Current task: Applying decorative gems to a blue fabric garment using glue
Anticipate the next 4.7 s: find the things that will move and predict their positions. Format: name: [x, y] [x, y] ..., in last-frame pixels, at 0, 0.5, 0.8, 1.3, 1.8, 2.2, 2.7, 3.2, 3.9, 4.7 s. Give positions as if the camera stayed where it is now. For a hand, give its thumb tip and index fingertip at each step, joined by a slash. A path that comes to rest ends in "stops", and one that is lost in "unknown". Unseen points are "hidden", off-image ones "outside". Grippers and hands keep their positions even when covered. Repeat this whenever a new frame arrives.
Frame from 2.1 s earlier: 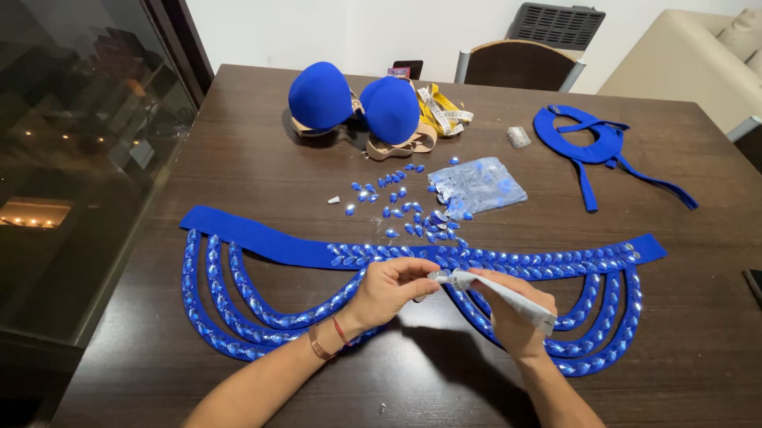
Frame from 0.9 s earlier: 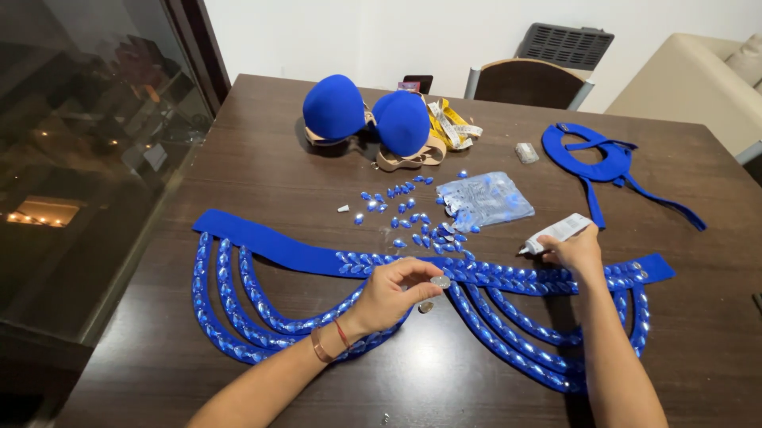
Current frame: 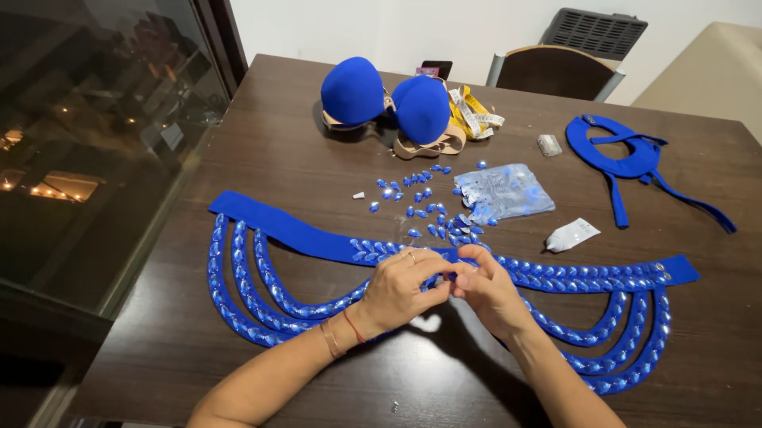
blue teardrop gem: [450, 276] [383, 230] [342, 247] hidden hidden hidden hidden hidden [350, 255] [350, 255]
blue teardrop gem: [440, 299] [440, 299] [440, 299] [440, 299] [440, 299] [440, 299] [440, 299] [435, 307] [428, 319] hidden
left hand: [453, 277]/[454, 271] [381, 234]/[382, 223] [346, 250]/[342, 244] [344, 257]/[332, 266] [348, 260]/[329, 265] [342, 251]/[350, 251] [343, 251]/[351, 255] [388, 283]/[387, 284] [431, 330]/[431, 316] [450, 400]/[451, 388]
right hand: [458, 279]/[462, 253] [479, 266]/[467, 240] [489, 287]/[484, 255] [481, 299]/[479, 263] [480, 300]/[479, 263] [479, 298]/[476, 263] [477, 298]/[476, 262] [437, 312]/[434, 305] [438, 334]/[436, 320] [570, 226]/[575, 229]

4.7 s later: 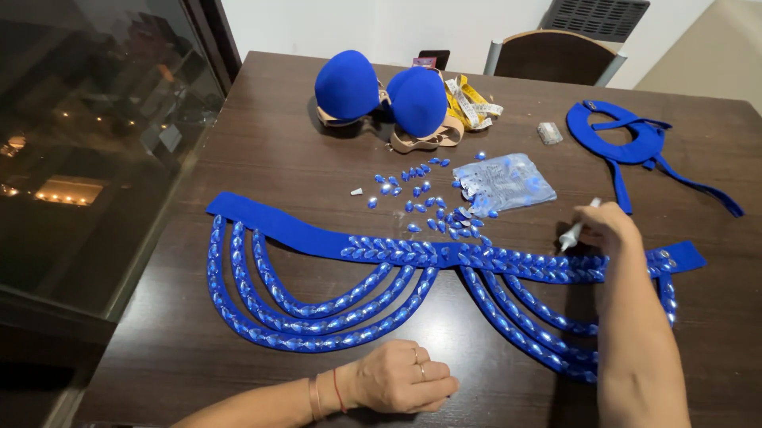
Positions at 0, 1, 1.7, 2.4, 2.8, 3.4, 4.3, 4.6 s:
glue tube: [579, 228] [728, 301] [715, 306] [711, 305] [710, 306] [548, 253] [504, 262] [504, 262]
left hand: [451, 395]/[452, 383] [351, 255]/[350, 245] [354, 252]/[353, 243] [366, 251]/[363, 242] [365, 249]/[363, 242] [442, 292]/[442, 275] stops
right hand: [572, 215]/[577, 218] outside [750, 287]/[752, 307] [752, 285]/[750, 302] [750, 286]/[748, 303] [612, 217]/[563, 241] [554, 215]/[510, 258] [552, 215]/[508, 258]

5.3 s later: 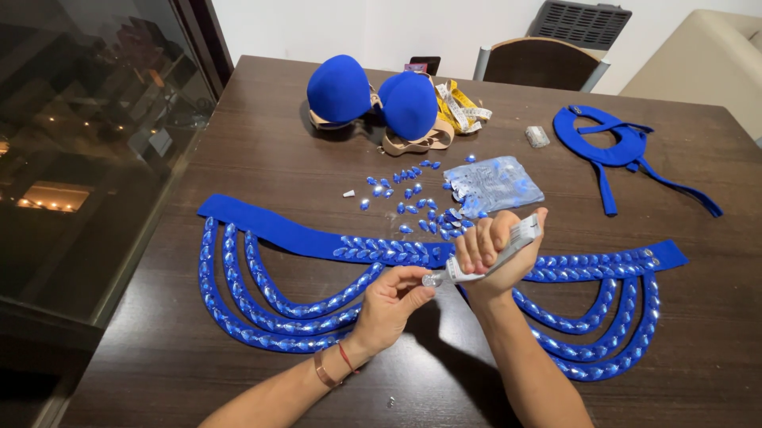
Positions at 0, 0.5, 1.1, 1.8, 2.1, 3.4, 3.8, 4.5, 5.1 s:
glue tube: [493, 254] [516, 240] [555, 208] [548, 219] stops
blue teardrop gem: [431, 279] [427, 278] [428, 283] [441, 324] [442, 329] [447, 326] [420, 304] [336, 241] [338, 242]
left hand: [431, 291]/[429, 274] [427, 290]/[425, 272] [426, 288]/[427, 279] [438, 328]/[443, 325] [439, 331]/[449, 330] [440, 330]/[442, 321] [414, 303]/[414, 295] [329, 242]/[335, 239] [329, 241]/[339, 239]
right hand: [542, 210]/[498, 251] [567, 202]/[525, 233] [525, 212]/[564, 188] [452, 332]/[440, 328] [455, 334]/[445, 331] [450, 338]/[451, 322] [452, 346]/[455, 299] [463, 340]/[475, 284] [462, 342]/[475, 283]

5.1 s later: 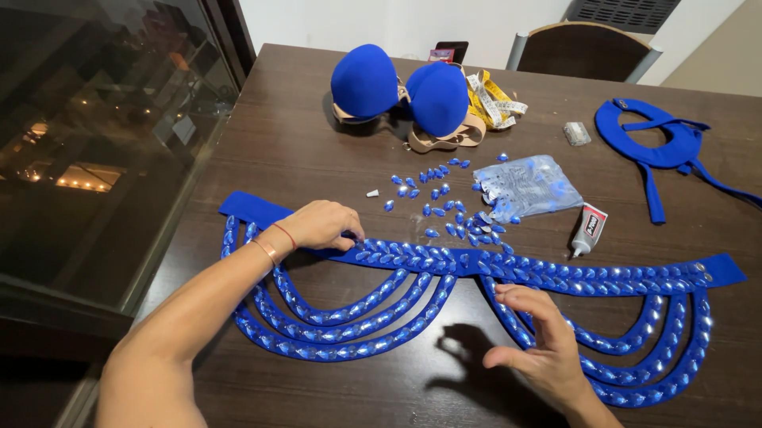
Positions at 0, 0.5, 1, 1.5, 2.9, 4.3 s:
glue tube: [588, 229] [588, 229] [588, 229] [588, 229] [596, 227] [718, 282]
left hand: [350, 243]/[361, 240] [351, 239]/[356, 231] [355, 244]/[362, 243] [353, 245]/[360, 237] [351, 239]/[357, 221] [483, 198]/[487, 195]
right hand: [492, 364]/[509, 302] [491, 364]/[510, 303] [493, 365]/[511, 303] [493, 365]/[512, 303] [573, 227]/[603, 219] [692, 275]/[690, 262]

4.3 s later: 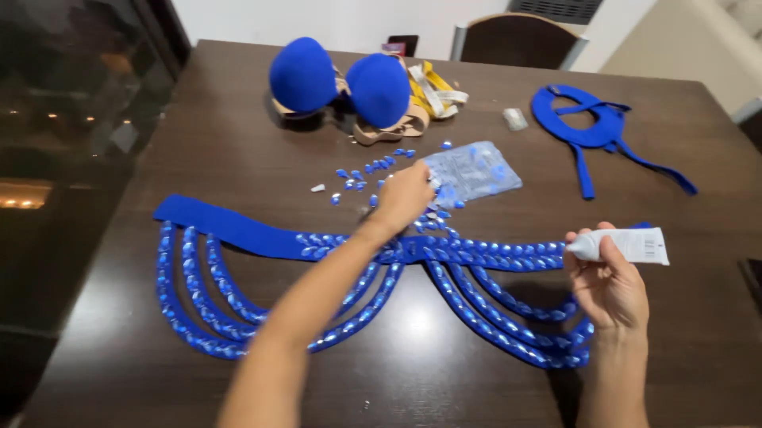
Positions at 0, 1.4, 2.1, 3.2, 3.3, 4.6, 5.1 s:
glue tube: [621, 246] [513, 314] [488, 291] [472, 309] [469, 312] [504, 212] [509, 215]
blue teardrop gem: hidden [401, 364] [415, 322] [412, 323] [411, 322] [396, 321] [399, 326]
left hand: [422, 186]/[426, 184] [404, 371]/[401, 355] [416, 336]/[410, 316] [415, 333]/[409, 313] [414, 333]/[409, 314] [398, 331]/[395, 314] [397, 332]/[398, 320]
right hand: [605, 243]/[604, 231] [502, 313]/[509, 280] [552, 257]/[505, 287] [533, 263]/[484, 309] [529, 263]/[482, 311] [490, 202]/[514, 209] [402, 342]/[399, 317]

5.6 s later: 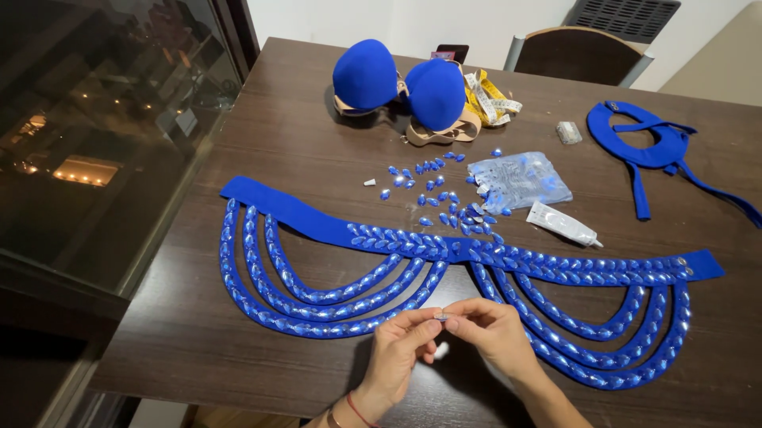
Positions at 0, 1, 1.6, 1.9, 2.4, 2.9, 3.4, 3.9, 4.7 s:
blue teardrop gem: [441, 317] [406, 309] [335, 237] [333, 239] [335, 239] [335, 239] [341, 239] hidden hidden
left hand: [437, 325]/[441, 313] [398, 298]/[398, 294] [341, 238]/[338, 234] [342, 243]/[339, 240] [346, 239]/[343, 237] [344, 240]/[345, 240] [338, 239]/[345, 230] [349, 244]/[354, 240] [353, 247]/[353, 248]
right hand: [446, 324]/[444, 316] [424, 308]/[412, 308] [447, 313]/[434, 295] [445, 317]/[434, 296] [446, 317]/[435, 294] [446, 318]/[436, 294] [439, 321]/[431, 301] [435, 329]/[426, 307] [372, 255]/[369, 244]

